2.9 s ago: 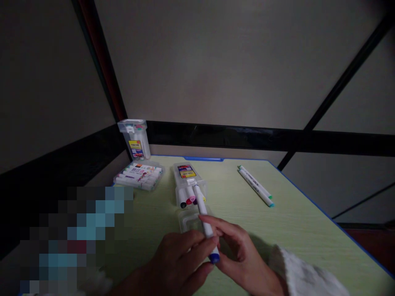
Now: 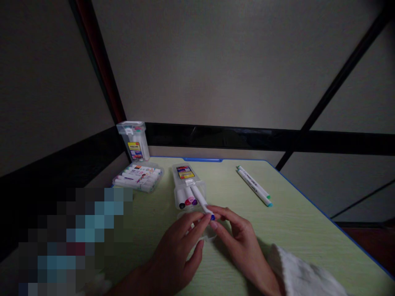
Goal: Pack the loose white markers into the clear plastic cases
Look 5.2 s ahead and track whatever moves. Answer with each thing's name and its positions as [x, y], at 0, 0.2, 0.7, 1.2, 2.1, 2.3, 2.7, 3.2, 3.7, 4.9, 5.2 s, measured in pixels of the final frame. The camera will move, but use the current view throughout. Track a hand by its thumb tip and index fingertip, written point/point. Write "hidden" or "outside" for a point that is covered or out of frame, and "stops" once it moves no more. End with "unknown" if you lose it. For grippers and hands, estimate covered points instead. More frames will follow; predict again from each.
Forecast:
white marker with dark blue ends: [201, 200] [200, 200] [200, 197] [199, 196] [197, 194] stops
left hand: [198, 239]/[213, 216] [198, 238]/[211, 214] [196, 237]/[207, 209] [197, 236]/[205, 207] [196, 233]/[202, 204] [195, 233]/[203, 205] [196, 234]/[206, 207] [196, 234]/[207, 212] [200, 237]/[212, 233] [201, 242]/[209, 247] [201, 242]/[208, 249]
right hand: [210, 222]/[205, 210] [212, 221]/[205, 210] [212, 218]/[206, 204] [212, 222]/[206, 205] [211, 222]/[204, 208] [211, 222]/[203, 208] [211, 224]/[202, 209] [211, 223]/[203, 217] [218, 222]/[213, 229] [236, 198]/[234, 185] [241, 197]/[245, 182]

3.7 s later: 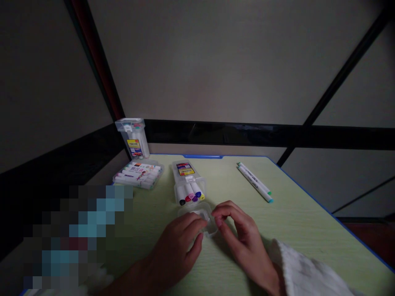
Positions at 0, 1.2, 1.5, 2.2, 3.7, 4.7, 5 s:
white marker with turquoise ends: [254, 184] [254, 184] [254, 184] [252, 184] [233, 186] [230, 189] [228, 191]
white marker with green ends: [254, 178] [254, 178] [254, 178] [252, 177] [236, 180] stops
left hand: [200, 233]/[212, 229] [201, 238]/[210, 243] stops
right hand: [218, 218]/[213, 225] [237, 195]/[235, 181] [241, 193]/[246, 178] [242, 193]/[248, 183] [234, 198]/[230, 194] [236, 199]/[229, 198] [235, 199]/[229, 201]

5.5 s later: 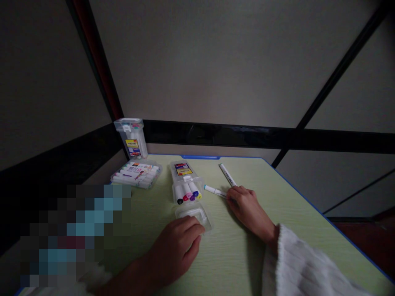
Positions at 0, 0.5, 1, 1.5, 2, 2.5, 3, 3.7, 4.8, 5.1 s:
white marker with turquoise ends: [223, 195] [222, 195] [223, 195] [223, 195] [223, 194] [224, 194] [225, 191] [226, 189] [227, 190] [230, 190]
right hand: [230, 199]/[227, 203] [230, 200]/[228, 202] [230, 201]/[229, 201] [230, 202]/[229, 201] [230, 203]/[226, 199] [230, 202]/[224, 195] [229, 198]/[225, 190] [228, 195]/[225, 187] [227, 195]/[223, 187] [228, 194]/[224, 190]

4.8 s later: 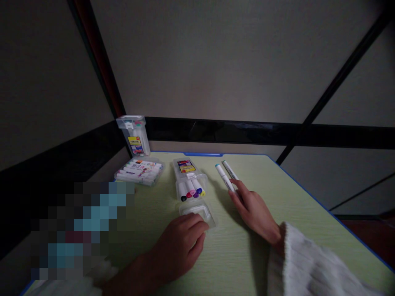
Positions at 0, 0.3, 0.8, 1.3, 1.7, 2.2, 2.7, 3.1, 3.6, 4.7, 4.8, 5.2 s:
white marker with turquoise ends: [231, 187] [234, 187] [235, 193] [233, 210] [224, 214] [221, 215] [220, 216] [219, 215] [220, 216] [219, 216] stops
left hand: [203, 232]/[209, 238] [202, 233]/[209, 239] [202, 231]/[210, 234] [201, 236]/[209, 236] [208, 245]/[214, 244] [216, 258]/[224, 243] [220, 269]/[229, 248] [220, 269]/[227, 249] [221, 267]/[226, 248] [221, 271]/[230, 243] [223, 272]/[229, 245] [224, 278]/[226, 251]
right hand: [231, 192]/[227, 184] [232, 191]/[228, 187] [234, 196]/[230, 192] [232, 208]/[228, 225] [222, 210]/[218, 222] [221, 210]/[215, 216] [222, 210]/[212, 213] [220, 212]/[212, 215] [219, 211]/[212, 215] [220, 213]/[211, 215] [219, 212]/[211, 214] [218, 217]/[211, 217]

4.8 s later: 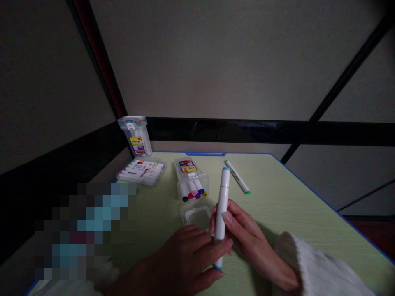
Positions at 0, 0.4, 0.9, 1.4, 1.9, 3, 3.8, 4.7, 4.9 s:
left hand: [225, 276]/[232, 248] [227, 283]/[229, 254] [226, 283]/[230, 254] [225, 279]/[230, 253] [225, 279]/[230, 253] [223, 271]/[228, 255] [223, 272]/[231, 253] [224, 283]/[229, 255] [226, 288]/[228, 259]
right hand: [222, 214]/[212, 216] [220, 219]/[213, 219] [219, 219]/[213, 220] [219, 219]/[215, 221] [218, 220]/[214, 221] [221, 223]/[219, 209] [222, 222]/[221, 210] [217, 226]/[217, 213] [217, 225]/[216, 213]

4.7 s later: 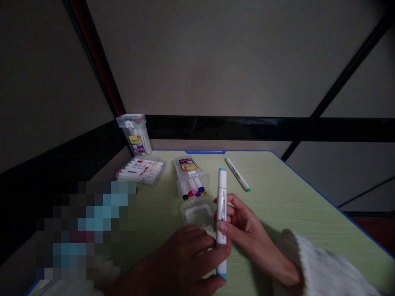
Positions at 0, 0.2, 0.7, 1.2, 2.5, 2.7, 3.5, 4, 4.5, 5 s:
white marker with turquoise ends: [222, 223] [221, 224] [219, 226] [208, 229] [204, 223] [202, 218] [199, 212] stops
left hand: [225, 281]/[230, 253] [226, 286]/[229, 257] [231, 293]/[232, 257] [234, 294]/[227, 262] [220, 261]/[221, 239] [217, 253]/[219, 236] [212, 244]/[216, 224] stops
right hand: [217, 224]/[217, 211] [218, 223]/[216, 211] [216, 224]/[209, 212] [208, 239]/[194, 221] [211, 224]/[203, 230] [211, 225]/[207, 238] [208, 229]/[207, 240] stops

